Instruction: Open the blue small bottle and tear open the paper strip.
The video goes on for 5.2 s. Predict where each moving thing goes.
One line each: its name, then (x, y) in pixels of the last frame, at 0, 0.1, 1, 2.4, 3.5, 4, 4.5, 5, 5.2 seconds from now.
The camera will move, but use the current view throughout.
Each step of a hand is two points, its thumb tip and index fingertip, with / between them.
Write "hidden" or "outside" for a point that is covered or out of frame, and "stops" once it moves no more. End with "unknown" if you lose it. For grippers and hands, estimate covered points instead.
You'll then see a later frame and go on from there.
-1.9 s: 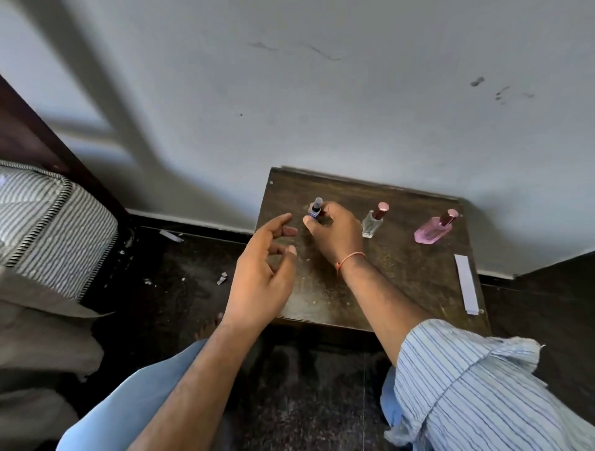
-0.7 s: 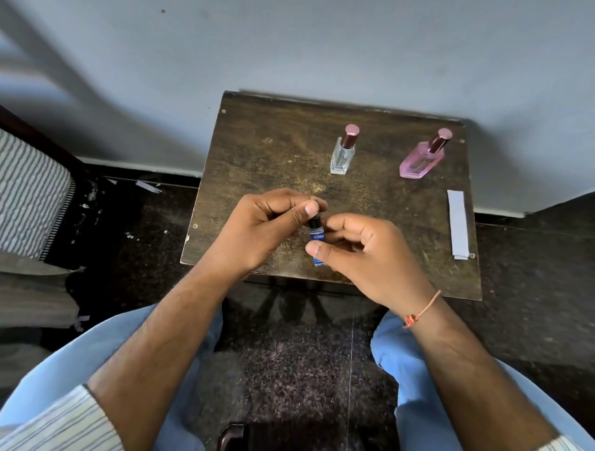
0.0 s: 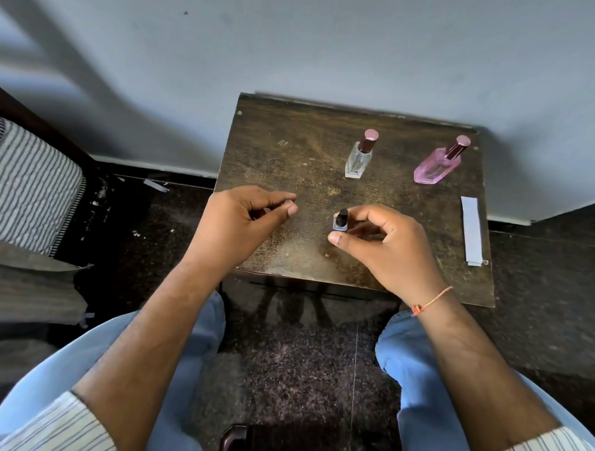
stack of white paper strips: (471, 231) (471, 231) (471, 231) (373, 205) (351, 212) (359, 212) (349, 216) (351, 227) (367, 231)
left hand: (290, 205)/(289, 195) (287, 213)/(288, 201) (297, 206)/(294, 180) (334, 222)/(348, 205) (332, 229)/(344, 212) (336, 226)/(354, 218) (337, 225)/(336, 218) (337, 196)/(353, 185) (345, 201)/(362, 189)
right hand: (335, 239)/(341, 223) (340, 236)/(344, 220) (393, 233)/(403, 203) (373, 226)/(379, 208) (363, 226)/(359, 204) (365, 230)/(361, 205) (351, 239)/(356, 215) (355, 231)/(347, 216) (369, 217)/(356, 224)

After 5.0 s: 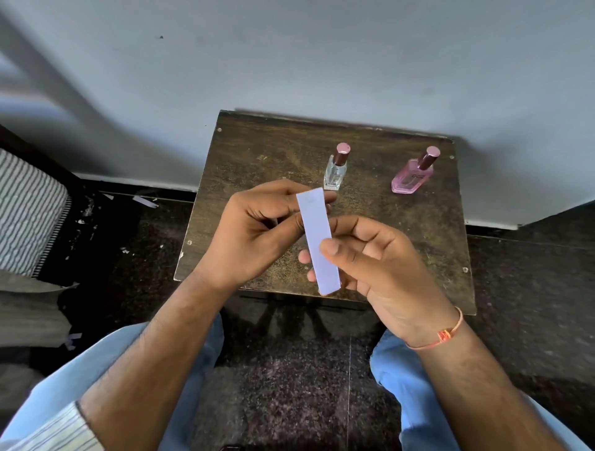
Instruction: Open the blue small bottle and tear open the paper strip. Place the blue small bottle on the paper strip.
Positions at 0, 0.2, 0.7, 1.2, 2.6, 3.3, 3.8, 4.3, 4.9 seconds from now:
small blue spray bottle: (320, 242) (320, 242) (320, 242) (320, 242) (320, 242) (326, 229) (374, 232) (386, 242) (361, 238)
stack of white paper strips: (319, 241) (334, 244) (332, 243) (336, 254) (437, 252) stops
single white paper strip: hidden hidden hidden hidden (270, 222) (276, 225) (304, 233) (316, 253) (318, 254)
left hand: (309, 210)/(324, 199) (316, 214)/(332, 202) (314, 209)/(323, 189) (309, 202)/(318, 193) (270, 203)/(274, 175) (277, 219)/(280, 192) (303, 228)/(309, 186) (320, 242)/(292, 180) (324, 237)/(297, 182)
right hand: (322, 245)/(317, 230) (336, 230)/(325, 237) (334, 234)/(333, 240) (333, 232)/(324, 238) (427, 236)/(439, 227) (331, 238)/(330, 226) (374, 227)/(359, 233) (400, 193)/(374, 245) (341, 217)/(359, 254)

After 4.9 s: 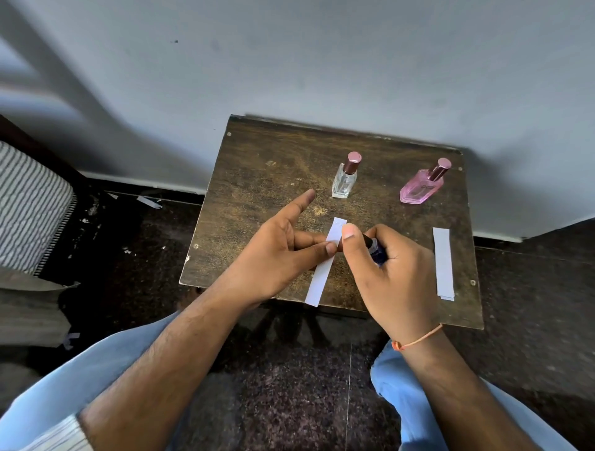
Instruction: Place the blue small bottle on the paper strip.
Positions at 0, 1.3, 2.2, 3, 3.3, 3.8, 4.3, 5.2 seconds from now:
small blue spray bottle: (375, 249) (378, 248) (360, 254) (317, 238) (309, 228) (306, 233) (335, 235) (338, 234)
small clear cap: (265, 243) (265, 243) (265, 243) (265, 243) (259, 234) (262, 225) (304, 207) (311, 215)
single white paper strip: (325, 262) (328, 262) (316, 236) (287, 237) (280, 228) (275, 227) stops
left hand: (332, 246)/(306, 188) (335, 245)/(310, 190) (321, 226)/(294, 182) (269, 250)/(269, 228) (263, 240)/(264, 227) (264, 231)/(266, 221) (297, 212)/(302, 210) (308, 218)/(318, 215)
right hand: (351, 226)/(368, 264) (357, 225)/(362, 262) (321, 252)/(326, 260) (292, 238)/(302, 252) (284, 228)/(298, 246) (277, 234)/(297, 238) (327, 240)/(329, 232) (331, 239)/(331, 225)

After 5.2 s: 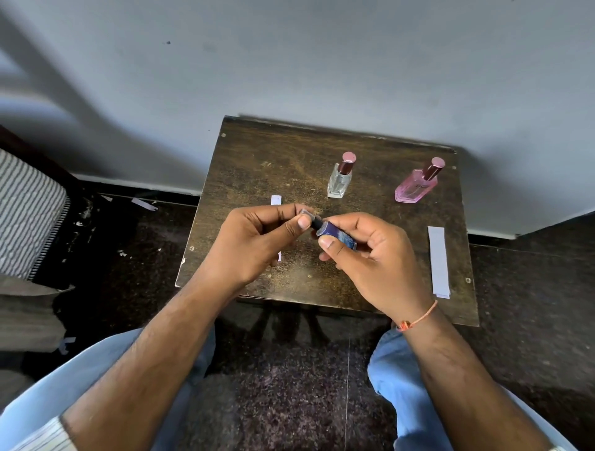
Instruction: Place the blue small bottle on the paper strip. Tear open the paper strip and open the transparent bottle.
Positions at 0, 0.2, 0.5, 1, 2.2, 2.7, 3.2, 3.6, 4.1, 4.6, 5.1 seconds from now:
small blue spray bottle: (334, 234) (319, 232) (307, 207) (284, 192) (277, 192) stops
small clear cap: (307, 216) (289, 214) (278, 193) (287, 175) (277, 177) stops
stack of white paper strips: (439, 261) (439, 261) (439, 261) (439, 261) (439, 261) (439, 261) (439, 261) (439, 261) (439, 261) (466, 264) (401, 254)
left hand: (304, 219)/(314, 216) (289, 218)/(298, 213) (278, 238)/(275, 208) (271, 258)/(277, 225) (269, 257)/(277, 224) (283, 259)/(292, 240) (283, 249)/(287, 244) (307, 249)/(310, 246) (347, 256)/(350, 252) (359, 259)/(362, 254) (363, 261)/(367, 250)
right hand: (327, 239)/(327, 226) (310, 239)/(310, 225) (299, 214)/(301, 195) (285, 198)/(288, 182) (282, 204)/(286, 178) (314, 228)/(317, 216) (340, 226)/(345, 217) (359, 236)/(364, 230) (417, 251)/(441, 235) (452, 249)/(471, 232) (388, 244)/(398, 219)

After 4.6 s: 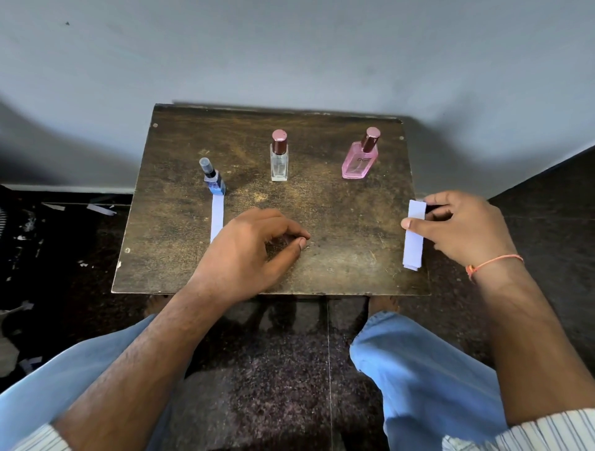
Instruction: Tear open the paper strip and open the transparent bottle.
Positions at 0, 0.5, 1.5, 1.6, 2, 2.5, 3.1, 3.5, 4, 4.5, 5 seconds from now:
stack of white paper strips: (415, 234) (338, 231) (294, 231) (291, 231) (269, 228) (260, 221) (268, 233) (270, 254) (270, 256) (305, 236) (393, 234)
single white paper strip: hidden hidden hidden hidden hidden (256, 235) (271, 237) (269, 236) (267, 234) (265, 233) (275, 235)
left hand: (301, 241)/(304, 237) (304, 244)/(309, 232) (281, 246)/(297, 240) (279, 246)/(292, 244) (272, 239)/(280, 245) (265, 236)/(261, 240) (263, 215)/(262, 194) (271, 219)/(276, 213) (270, 213)/(279, 205) (265, 211)/(273, 206) (269, 215)/(267, 189)
right hand: (400, 222)/(419, 202) (327, 223)/(335, 196) (296, 213)/(299, 192) (292, 213)/(295, 193) (273, 214)/(282, 194) (271, 219)/(274, 201) (280, 239)/(274, 221) (278, 224)/(278, 231) (281, 228)/(288, 235) (325, 208)/(327, 214) (398, 218)/(400, 213)

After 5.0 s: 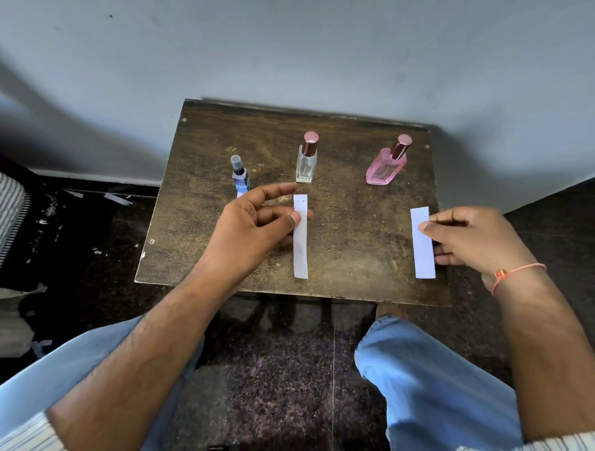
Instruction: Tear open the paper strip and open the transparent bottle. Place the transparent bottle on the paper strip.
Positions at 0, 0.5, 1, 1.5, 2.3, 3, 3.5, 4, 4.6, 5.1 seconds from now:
stack of white paper strips: (422, 243) (420, 238) (418, 230) stops
single white paper strip: (300, 236) (289, 239) (284, 242) (272, 232) (299, 212) (300, 249) (275, 216) (280, 222) (304, 239) (321, 243)
transparent glass bottle: (306, 165) (306, 165) (304, 164) (318, 193) (332, 241) (356, 227) (363, 227) (366, 230) (361, 230) (368, 222)
metallic pink cap: (311, 143) (311, 143) (310, 143) (324, 160) (302, 195) (307, 237) hidden hidden hidden hidden
left hand: (296, 216)/(295, 189) (287, 224)/(294, 212) (285, 236)/(293, 199) (272, 224)/(282, 184) (301, 199)/(311, 192) (310, 245)/(306, 218) (280, 213)/(288, 193) (283, 227)/(292, 192) (311, 232)/(295, 185) (324, 250)/(328, 226)
right hand: (421, 227)/(424, 222) (356, 190)/(363, 187) (303, 175)/(310, 138) (315, 195)/(319, 180) (328, 250)/(329, 225) (354, 228)/(351, 211) (369, 206)/(338, 215) (369, 203)/(346, 219) (370, 191)/(330, 210) (333, 215)/(337, 216)

